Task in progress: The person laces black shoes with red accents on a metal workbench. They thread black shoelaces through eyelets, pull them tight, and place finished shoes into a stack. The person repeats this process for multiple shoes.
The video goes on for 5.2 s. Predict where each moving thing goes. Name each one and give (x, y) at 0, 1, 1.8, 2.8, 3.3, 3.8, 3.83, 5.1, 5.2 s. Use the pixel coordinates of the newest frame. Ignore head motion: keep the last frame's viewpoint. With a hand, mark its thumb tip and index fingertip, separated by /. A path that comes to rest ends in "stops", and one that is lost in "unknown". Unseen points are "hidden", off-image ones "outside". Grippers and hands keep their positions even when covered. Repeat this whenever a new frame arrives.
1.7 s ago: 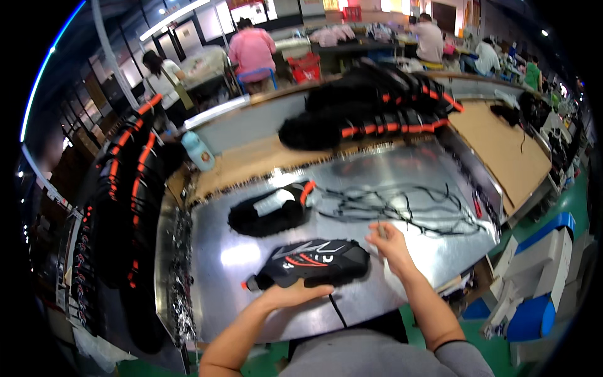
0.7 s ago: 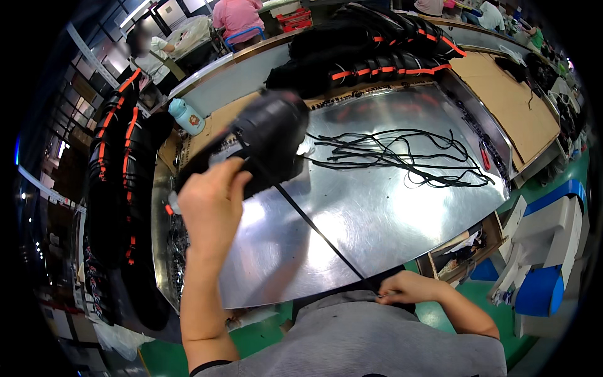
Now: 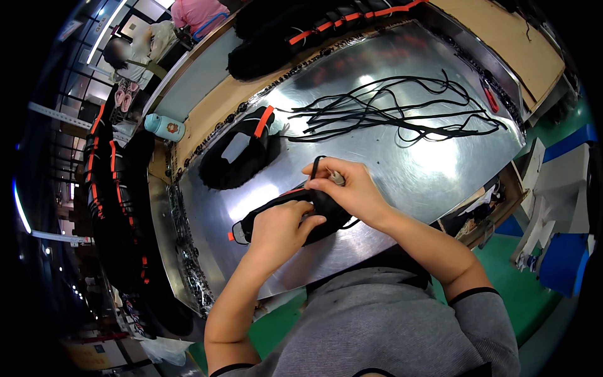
black shoe upper with red accents: (297, 215) (294, 204) (296, 221) (280, 231) (283, 238) (292, 236) (289, 233) (341, 193) (350, 196)
black shoelace: (318, 164) (352, 172) (333, 242) (337, 254) (333, 264) (331, 273) (329, 273) (367, 199) (388, 231)
small metal lacing hook tool: (335, 178) (331, 214) (358, 156) (361, 181) (355, 205) (357, 214) (356, 212) (404, 161) (416, 159)
left hand: (316, 218)/(307, 211) (307, 207)/(302, 205) (311, 251)/(319, 236) (331, 221)/(332, 222) (319, 212)/(321, 211) (302, 227)/(304, 222) (294, 229)/(297, 222) (323, 269)/(324, 271) (329, 223)/(328, 221)
right hand: (312, 183)/(309, 176) (335, 218)/(339, 209) (347, 179)/(345, 167) (342, 193)/(347, 179) (342, 209)/(354, 213) (337, 223)/(351, 222) (337, 222)/(351, 219) (389, 171)/(393, 157) (391, 172)/(389, 157)

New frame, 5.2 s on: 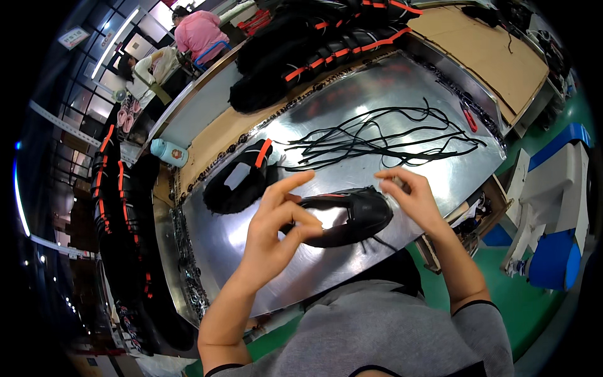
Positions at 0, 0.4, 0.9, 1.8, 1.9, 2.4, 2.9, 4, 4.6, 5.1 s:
black shoe upper with red accents: (334, 216) (323, 217) (331, 220) (329, 220) (328, 220) (329, 220) (327, 218) (328, 223) (336, 232) (333, 230)
black shoelace: (363, 240) (349, 203) (343, 233) (340, 231) (338, 229) (342, 219) (344, 220) (351, 240) (357, 258) (357, 255)
small metal lacing hook tool: (396, 183) (368, 201) (353, 223) (355, 233) (352, 235) (352, 223) (354, 224) (360, 230) (352, 237) (351, 236)
left hand: (318, 237)/(317, 236) (318, 217)/(322, 213) (336, 222)/(337, 227) (329, 229)/(330, 226) (328, 228)/(332, 227) (315, 204)/(341, 221) (313, 210)/(340, 218) (332, 226)/(336, 230) (341, 240)/(338, 234) (339, 240)/(333, 235)
right hand: (373, 196)/(372, 183) (349, 207)/(347, 204) (345, 235)/(350, 207) (347, 239)/(353, 228) (347, 240)/(353, 231) (348, 227)/(352, 217) (347, 225)/(352, 213) (344, 237)/(352, 220) (355, 239)/(363, 232) (355, 237)/(362, 229)

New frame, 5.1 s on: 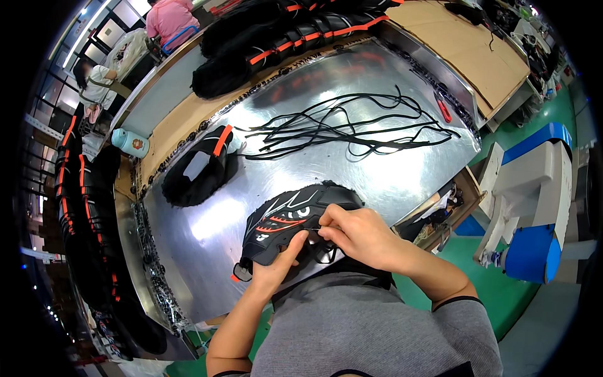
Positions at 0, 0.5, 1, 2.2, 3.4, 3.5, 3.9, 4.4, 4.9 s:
black shoe upper with red accents: (297, 223) (295, 227) (282, 223) (285, 219) (286, 209) (286, 209) (283, 216) (282, 222) (295, 229)
black shoelace: (323, 250) (323, 251) (324, 244) (221, 209) (301, 206) (301, 206) (295, 217) (289, 238) (294, 206)
small metal lacing hook tool: (317, 229) (314, 229) hidden (298, 175) (299, 228) (299, 228) (301, 234) (291, 225) (309, 160)
left hand: (303, 234)/(297, 228) (304, 235)/(300, 229) (283, 214)/(298, 228) (149, 247)/(143, 235) (286, 230)/(279, 224) (287, 230)/(281, 225) (287, 242)/(286, 241) (285, 252)/(286, 251) (287, 256)/(284, 243)
right hand: (320, 231)/(328, 221) (319, 231)/(327, 221) (317, 212)/(320, 199) (301, 181)/(305, 180) (303, 230)/(309, 225) (303, 229)/(310, 224) (311, 234)/(317, 226) (293, 236)/(285, 229) (289, 169)/(276, 161)

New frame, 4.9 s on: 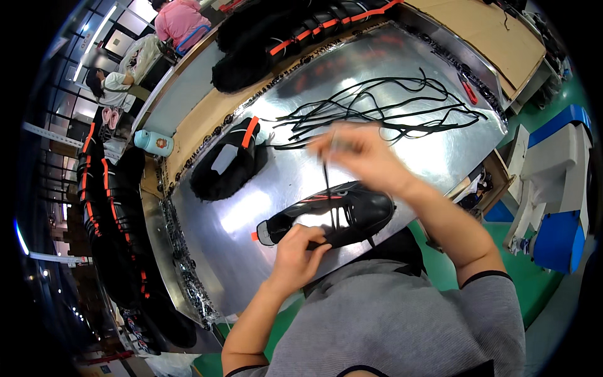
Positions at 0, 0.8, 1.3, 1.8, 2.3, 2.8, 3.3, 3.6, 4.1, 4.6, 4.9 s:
black shoe upper with red accents: (330, 217) (315, 217) (311, 215) (321, 207) (332, 206) (332, 198) (317, 181) (317, 196) (310, 196) stops
black shoelace: (329, 193) (336, 227) (336, 230) (331, 216) (338, 211) (339, 201) (320, 183) (342, 240) (334, 182) (350, 196) (348, 197)
small metal lacing hook tool: (343, 145) (342, 209) (329, 218) (343, 188) (350, 167) (369, 217) (368, 196) (358, 263) (349, 185) (346, 210) (346, 211)
left hand: (321, 245)/(319, 231) (320, 225)/(304, 218) (321, 224)/(309, 217) (308, 223)/(300, 202) (311, 226)/(305, 198) (336, 227)/(332, 217) (326, 210)/(321, 207) (316, 212)/(313, 203) (327, 214)/(317, 203) (329, 208)/(319, 206) (331, 212)/(321, 210)
right hand: (323, 156)/(309, 148) (340, 216)/(342, 203) (341, 222)/(338, 205) (353, 192)/(353, 181) (350, 174)/(351, 166) (364, 221)/(369, 214) (346, 199)/(348, 200) (344, 268)/(343, 266) (336, 187)/(336, 181) (350, 214)/(353, 203) (347, 213)/(352, 206)

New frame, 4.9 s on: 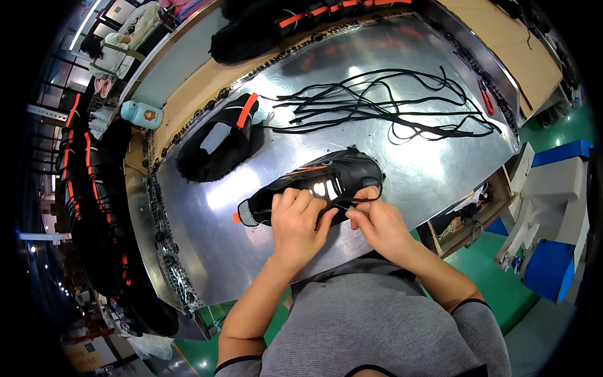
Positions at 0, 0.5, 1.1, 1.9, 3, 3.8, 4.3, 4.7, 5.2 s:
black shoe upper with red accents: (313, 188) (307, 199) (311, 212) (313, 218) (310, 207) (318, 201) (331, 188) (329, 194) (323, 192)
black shoelace: (351, 194) (309, 206) (316, 213) (328, 217) (325, 216) (313, 203) (325, 236) (337, 203) (335, 196)
small metal lacing hook tool: (347, 210) (409, 189) (340, 206) (341, 194) (336, 195) (353, 212) (347, 307) (390, 236) (357, 202)
left hand: (331, 210)/(321, 208) (317, 226)/(314, 220) (323, 233)/(322, 228) (313, 208)/(295, 197) (292, 204)/(289, 195) (306, 213)/(294, 175) (296, 174)/(298, 167) (300, 215)/(292, 191) (315, 219)/(311, 207)
right hand: (348, 213)/(353, 205) (387, 207)/(387, 193) (326, 217)/(325, 208) (327, 201)/(323, 198) (351, 200)/(350, 190) (342, 205)/(340, 197) (332, 289)/(321, 287) (365, 247)/(359, 230) (336, 207)/(337, 208)

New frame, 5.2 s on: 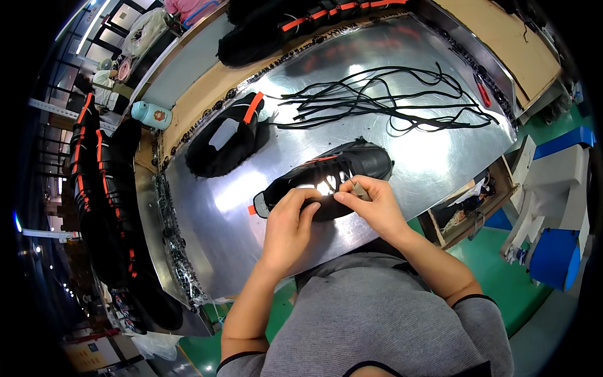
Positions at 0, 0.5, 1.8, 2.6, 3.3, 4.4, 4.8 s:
black shoe upper with red accents: (325, 182) (323, 181) (333, 196) (330, 197) (303, 202) (169, 188) (163, 194)
black shoe upper with red accents: (226, 137) (226, 137) (226, 137) (226, 137) (226, 137) (226, 137) (221, 148)
black shoelace: (336, 184) (337, 180) (332, 197) (330, 193) (321, 198) hidden hidden
small metal lacing hook tool: (357, 190) (344, 206) (335, 139) (341, 139) (340, 158) (295, 137) (238, 280)
black shoelace: hidden hidden hidden hidden hidden (281, 127) (190, 304)
left hand: (317, 208)/(314, 196) (328, 206)/(317, 198) (312, 227)/(317, 220) (311, 198)/(315, 199) (266, 244)/(249, 231) (185, 163)/(182, 166) (194, 171)/(190, 169)
right hand: (337, 195)/(339, 197) (350, 210)/(351, 199) (340, 147)/(341, 140) (344, 147)/(346, 140) (337, 164)/(339, 153) (298, 141)/(299, 136) (240, 306)/(214, 285)

